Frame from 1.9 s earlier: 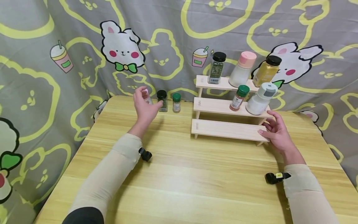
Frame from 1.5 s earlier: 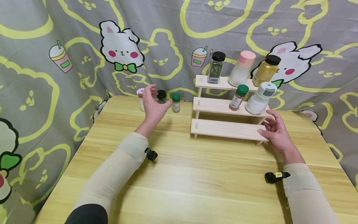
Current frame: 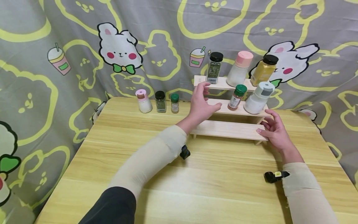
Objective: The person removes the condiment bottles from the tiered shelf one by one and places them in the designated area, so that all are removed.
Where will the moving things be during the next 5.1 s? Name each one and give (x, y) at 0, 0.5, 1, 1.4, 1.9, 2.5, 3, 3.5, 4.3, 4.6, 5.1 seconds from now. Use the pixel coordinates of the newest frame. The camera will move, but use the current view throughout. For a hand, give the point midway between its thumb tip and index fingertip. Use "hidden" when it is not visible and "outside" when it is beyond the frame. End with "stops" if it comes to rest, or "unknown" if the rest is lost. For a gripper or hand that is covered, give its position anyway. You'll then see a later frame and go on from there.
green-capped jar of red spice: (237, 98) (237, 98) (237, 96) (237, 96) (234, 94) (218, 91) (199, 88) (181, 93) (172, 103) (172, 106) (173, 110)
left hand: (217, 93) (234, 95) (239, 95) (240, 95) (237, 93) (221, 89) (201, 87) (183, 92) (173, 103) (173, 106) (174, 109)

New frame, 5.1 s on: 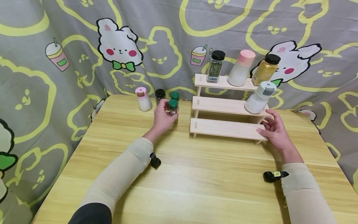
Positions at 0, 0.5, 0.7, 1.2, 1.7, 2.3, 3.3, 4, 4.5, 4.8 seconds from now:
left hand: (174, 108) (175, 112) (175, 112) (175, 111) (177, 109) (177, 103) (188, 91) (206, 91) (219, 93) (227, 94)

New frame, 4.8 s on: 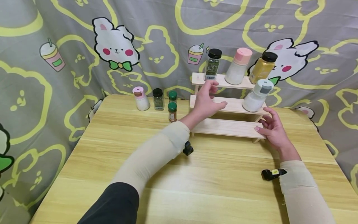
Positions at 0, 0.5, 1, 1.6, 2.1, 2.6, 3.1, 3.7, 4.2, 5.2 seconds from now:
white shaker with pale blue cap: (257, 96) (257, 96) (257, 96) (258, 94) (258, 94) (258, 95) (259, 94) (253, 91) (246, 91) (219, 87)
left hand: (224, 93) (239, 94) (251, 96) (259, 96) (259, 95) (259, 96) (259, 96) (253, 94) (245, 93) (218, 89)

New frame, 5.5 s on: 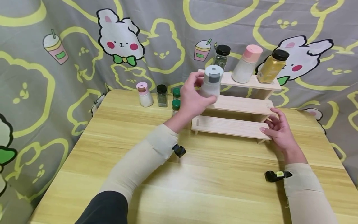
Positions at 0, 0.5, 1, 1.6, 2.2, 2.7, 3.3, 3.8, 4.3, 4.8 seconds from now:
white shaker with pale blue cap: (211, 82) (186, 81) (168, 83) (159, 89) (157, 98) (158, 102) (157, 105) (158, 107) stops
left hand: (211, 84) (186, 83) (169, 82) (158, 89) (156, 97) (157, 102) (158, 106) stops

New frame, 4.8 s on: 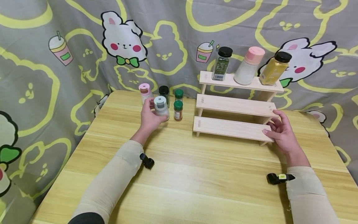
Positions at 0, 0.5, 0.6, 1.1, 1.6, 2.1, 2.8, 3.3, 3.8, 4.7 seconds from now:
left hand: (161, 108) (162, 101) (163, 99) (165, 89) (166, 79) (179, 70) (199, 63) (211, 64) (220, 62) (223, 61)

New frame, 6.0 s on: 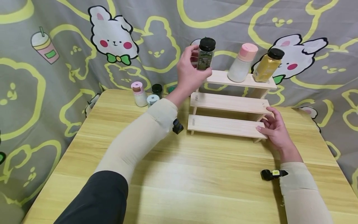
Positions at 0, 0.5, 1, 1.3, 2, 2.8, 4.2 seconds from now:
tall black-capped jar of green herbs: (205, 55) (196, 53) (183, 54) (171, 59) (147, 69) (130, 84) (132, 105)
left hand: (206, 55) (198, 55) (184, 56) (172, 60) (148, 68) (130, 83) (131, 105)

